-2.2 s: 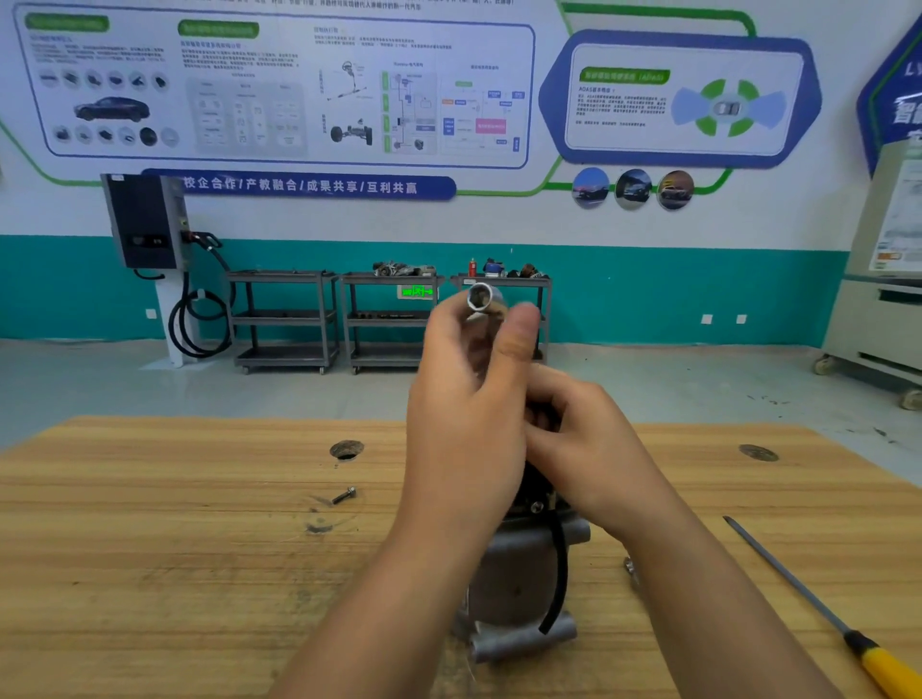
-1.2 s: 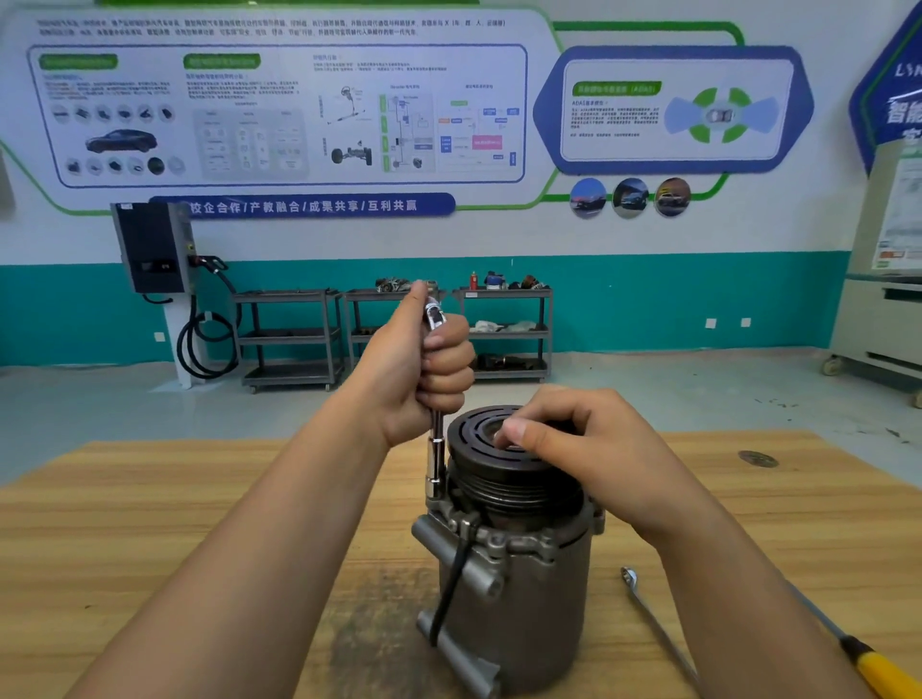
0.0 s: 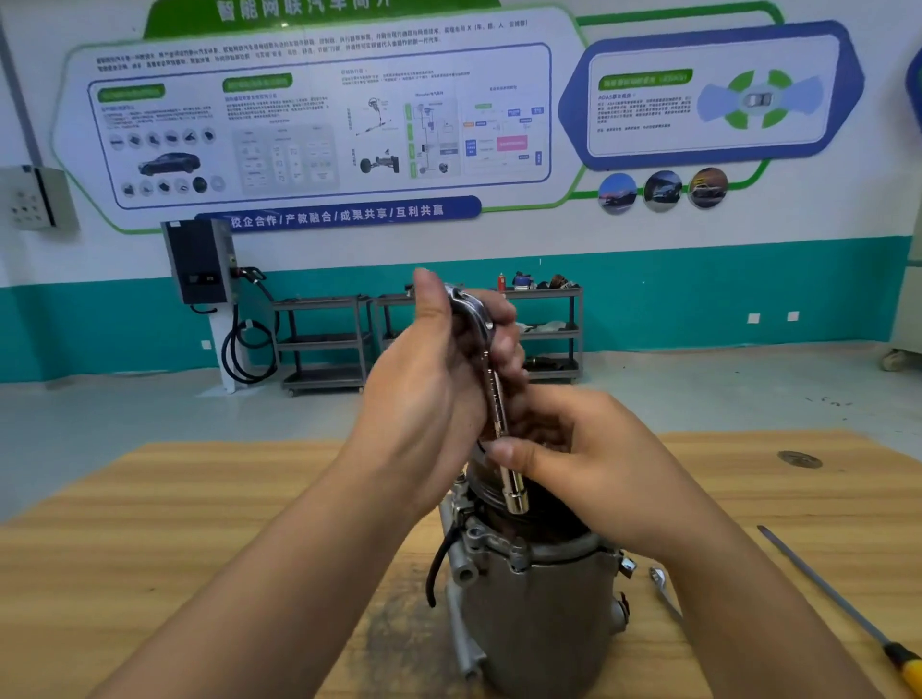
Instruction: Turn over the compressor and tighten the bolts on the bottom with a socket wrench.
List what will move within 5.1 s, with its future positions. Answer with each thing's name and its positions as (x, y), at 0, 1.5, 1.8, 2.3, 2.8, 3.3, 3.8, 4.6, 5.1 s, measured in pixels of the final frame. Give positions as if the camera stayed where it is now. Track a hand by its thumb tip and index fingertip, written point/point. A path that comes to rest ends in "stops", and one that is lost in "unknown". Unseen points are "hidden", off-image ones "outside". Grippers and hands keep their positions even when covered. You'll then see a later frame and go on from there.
L-shaped chrome socket wrench: (494, 396) (521, 387) (522, 388) (519, 390) (517, 391) (517, 391) (517, 394) (526, 394) (518, 396)
small steel bolt: hidden hidden (379, 508) (403, 509) (440, 512) (508, 516) (509, 523) stops
left hand: (427, 270)/(523, 319) (380, 500)/(391, 488) (377, 504)/(379, 491) (395, 513)/(397, 477) (440, 480)/(434, 467) (505, 505)/(512, 477) (503, 508)/(514, 487) (521, 531)/(512, 502) (533, 538)/(491, 485)
right hand: (476, 443)/(476, 435) (513, 417)/(513, 419) (511, 416)/(511, 418) (508, 418)/(508, 418) (507, 418)/(508, 420) (509, 416)/(509, 416) (510, 419)/(507, 418) (518, 417)/(506, 411) (508, 415)/(498, 394)

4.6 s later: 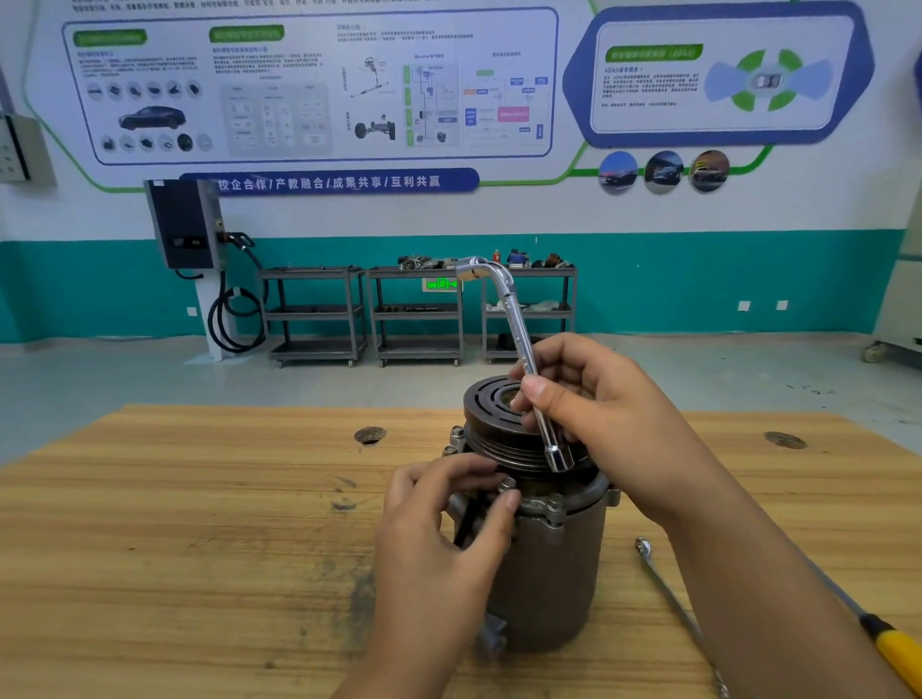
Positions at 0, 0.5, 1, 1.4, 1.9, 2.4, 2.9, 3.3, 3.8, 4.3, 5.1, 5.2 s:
L-shaped chrome socket wrench: (526, 357) (518, 358) (529, 365) (526, 366) (523, 366) (527, 366) (517, 367) (520, 370) (521, 380) (520, 382) (514, 386) (513, 385)
left hand: (513, 497)/(507, 468) (526, 504)/(486, 449) (520, 504)/(494, 465) (518, 504)/(495, 468) (519, 504)/(496, 469) (520, 504)/(494, 469) (514, 501)/(494, 474) (518, 504)/(496, 474) (546, 323)/(526, 305) (536, 352)/(544, 354) (532, 349)/(544, 354) (526, 345)/(546, 355)
right hand: (516, 381)/(505, 374) (506, 378)/(498, 355) (517, 377)/(499, 361) (512, 383)/(494, 380) (505, 379)/(499, 375) (511, 380)/(496, 378) (504, 381)/(489, 384) (506, 385)/(494, 383) (504, 393)/(495, 375) (482, 400)/(488, 374) (484, 414)/(489, 390) (492, 414)/(476, 385)

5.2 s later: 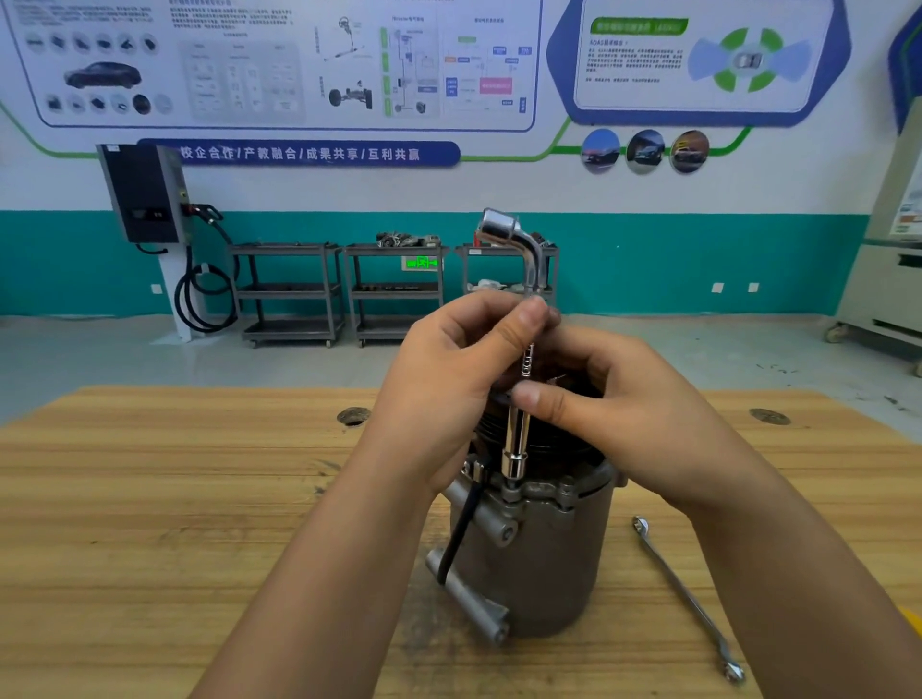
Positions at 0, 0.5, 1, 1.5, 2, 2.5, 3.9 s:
right hand: (503, 390)/(483, 358) (487, 402)/(490, 353) (504, 395)/(501, 378) (496, 396)/(505, 377) (501, 390)/(493, 368) (505, 390)/(488, 373) (505, 389)/(500, 380)

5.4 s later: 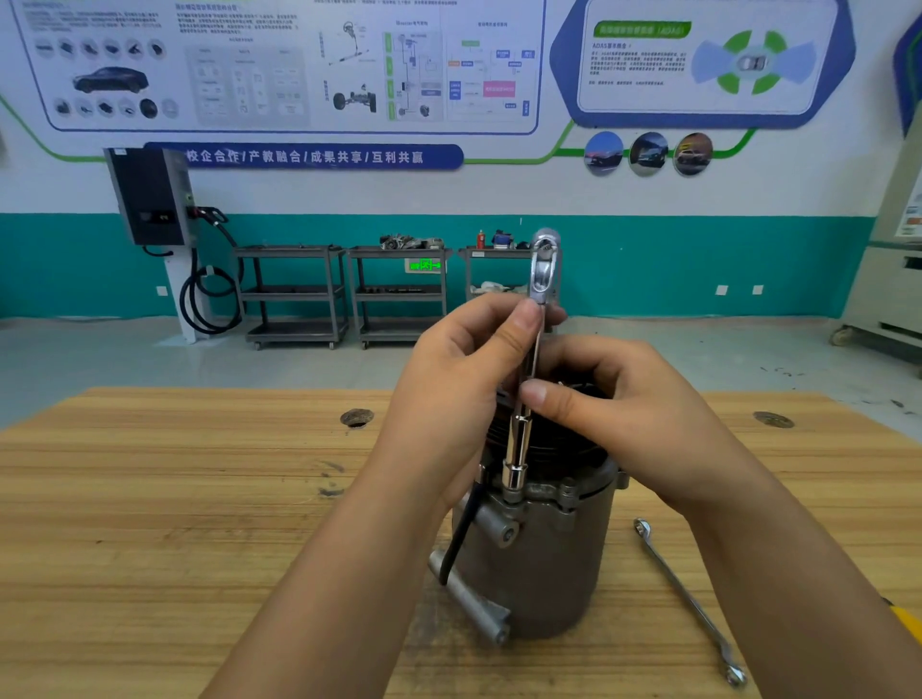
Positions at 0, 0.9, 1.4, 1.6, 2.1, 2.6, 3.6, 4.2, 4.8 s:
L-shaped chrome socket wrench: (530, 362) (535, 385) (534, 372) (535, 373) (530, 369) (525, 363) (587, 365) (590, 416) (579, 370)
metal compressor with black pulley: (537, 513) (537, 513) (537, 513) (537, 513) (537, 513) (545, 510) (585, 513) stops
left hand: (541, 314)/(566, 319) (570, 312)/(585, 329) (563, 309)/(569, 316) (559, 316)/(584, 329) (652, 163)/(623, 282) (573, 181)/(512, 275) (641, 179)/(613, 263) (625, 177)/(642, 263) (608, 211)/(625, 241)
right hand: (515, 391)/(498, 383) (499, 394)/(495, 365) (512, 395)/(493, 385) (504, 395)/(495, 387) (523, 394)/(512, 401) (503, 401)/(496, 389) (564, 380)/(554, 364) (561, 394)/(563, 373) (565, 405)/(543, 401)

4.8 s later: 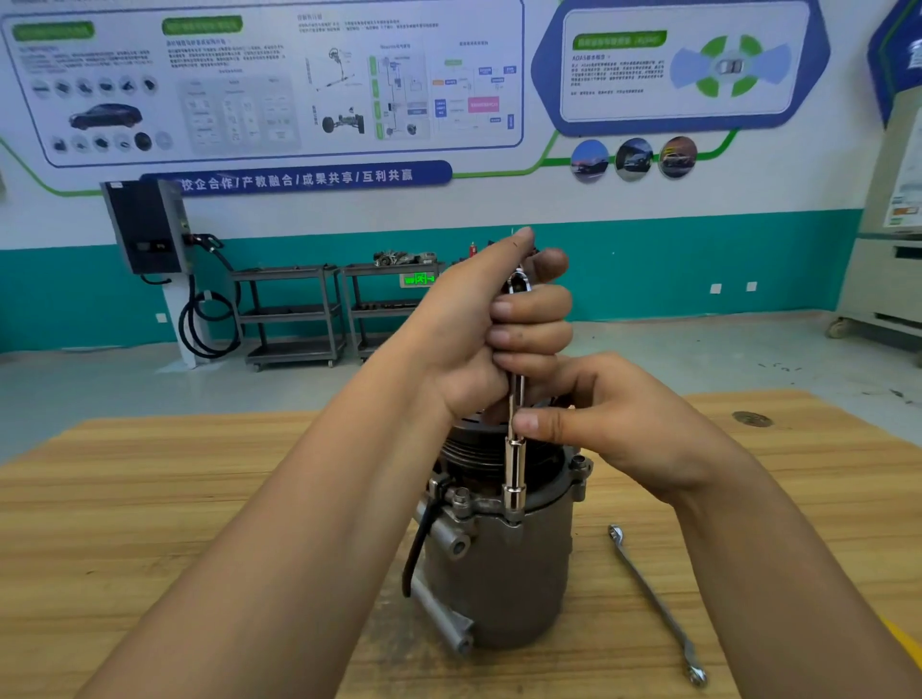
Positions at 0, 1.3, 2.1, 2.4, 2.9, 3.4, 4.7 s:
L-shaped chrome socket wrench: (517, 389) (568, 362) (587, 376) (582, 481) (535, 396) (578, 400) (577, 376)
metal compressor with black pulley: (501, 522) (501, 522) (501, 522) (501, 522) (517, 524) stops
left hand: (537, 240)/(548, 269) (598, 228)/(605, 266) (600, 296)/(643, 305) (670, 208)/(665, 299) (588, 250)/(518, 305) (652, 199)/(631, 297) (572, 240)/(593, 268)
right hand: (505, 423)/(490, 419) (555, 394)/(552, 381) (555, 412)/(551, 397) (565, 405)/(552, 390) (510, 410)/(500, 404) (558, 391)/(549, 376) (548, 413)/(545, 389)

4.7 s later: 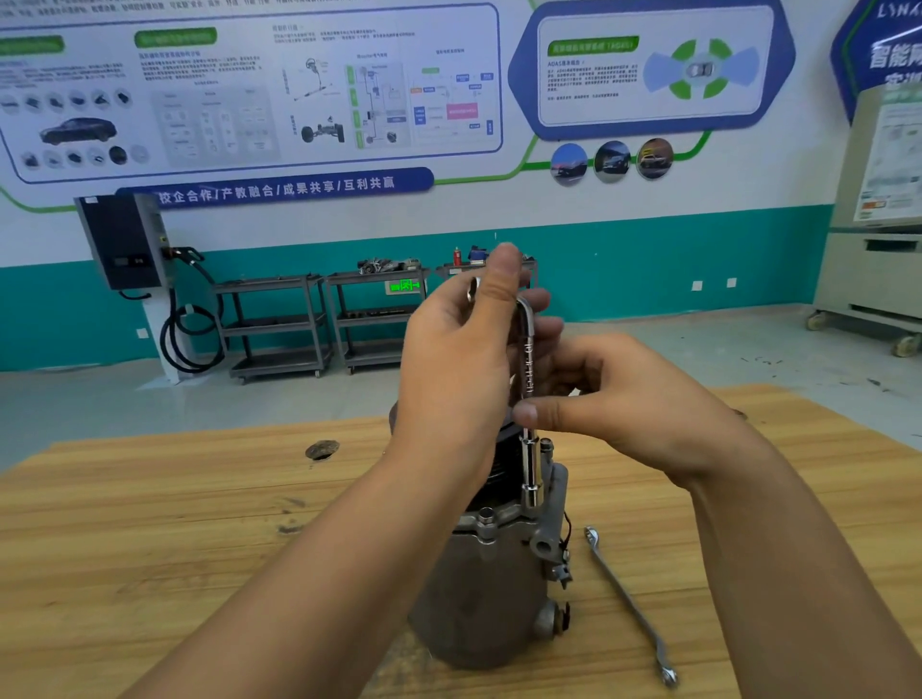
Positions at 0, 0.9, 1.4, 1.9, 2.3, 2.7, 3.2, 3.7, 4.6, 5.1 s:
L-shaped chrome socket wrench: (529, 382) (359, 401) (382, 344) (450, 387) (446, 385) (447, 427) (448, 393) (447, 393) (355, 396) (358, 379)
metal compressor with black pulley: (483, 539) (436, 527) (429, 530) (429, 530) (429, 530) (429, 530) (429, 530) (429, 530) (431, 530) (421, 528)
left hand: (512, 247)/(539, 274) (394, 286)/(355, 319) (341, 177)/(332, 243) (419, 234)/(470, 305) (420, 243)/(479, 292) (465, 249)/(469, 306) (462, 287)/(467, 316) (441, 283)/(457, 298) (391, 263)/(369, 314) (323, 226)/(322, 273)
right hand: (504, 420)/(502, 396) (488, 400)/(472, 398) (463, 382)/(432, 367) (447, 424)/(439, 403) (442, 416)/(422, 393) (442, 415)/(409, 396) (425, 423)/(423, 395) (428, 419)/(427, 411) (477, 363)/(462, 386) (456, 372)/(441, 398)

